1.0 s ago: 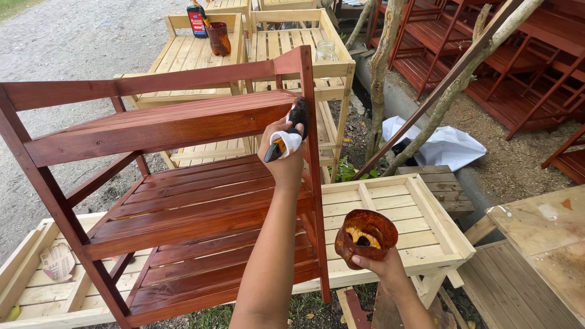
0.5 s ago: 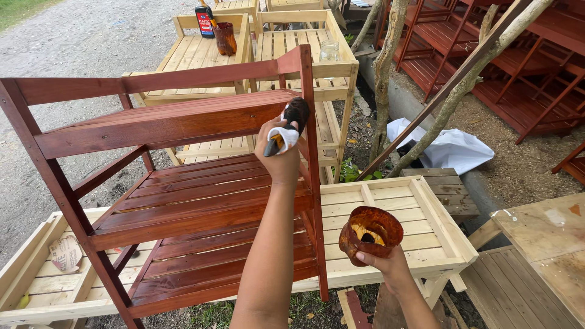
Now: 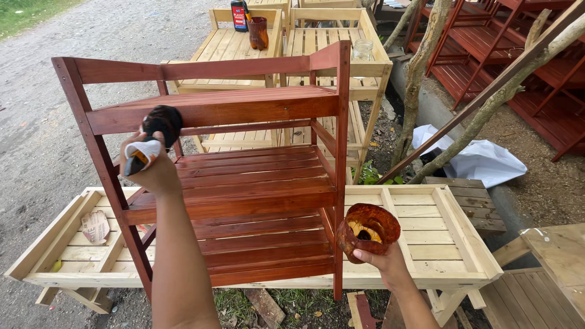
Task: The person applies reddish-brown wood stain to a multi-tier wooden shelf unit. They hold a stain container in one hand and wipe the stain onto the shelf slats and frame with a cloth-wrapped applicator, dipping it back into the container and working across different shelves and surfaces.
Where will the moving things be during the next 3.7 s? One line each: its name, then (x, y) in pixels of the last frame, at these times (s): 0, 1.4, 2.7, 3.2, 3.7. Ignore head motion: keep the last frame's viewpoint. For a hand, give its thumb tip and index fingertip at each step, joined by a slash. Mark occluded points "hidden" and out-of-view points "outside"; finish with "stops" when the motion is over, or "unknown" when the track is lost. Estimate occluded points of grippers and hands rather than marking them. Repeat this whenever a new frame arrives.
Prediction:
cloth-wrapped stain applicator: (152, 139) (99, 138) (291, 226) (326, 220) (388, 226)
cut plastic stain container: (368, 232) (303, 220) (317, 232) (342, 226) (400, 248)
left hand: (158, 134)/(148, 136) (107, 133)/(93, 136) (295, 232)/(295, 209) (321, 221)/(325, 206) (395, 243)/(387, 210)
right hand: (357, 252)/(366, 223) (292, 241)/(302, 210) (294, 252)/(305, 221) (317, 242)/(334, 214) (373, 256)/(401, 236)

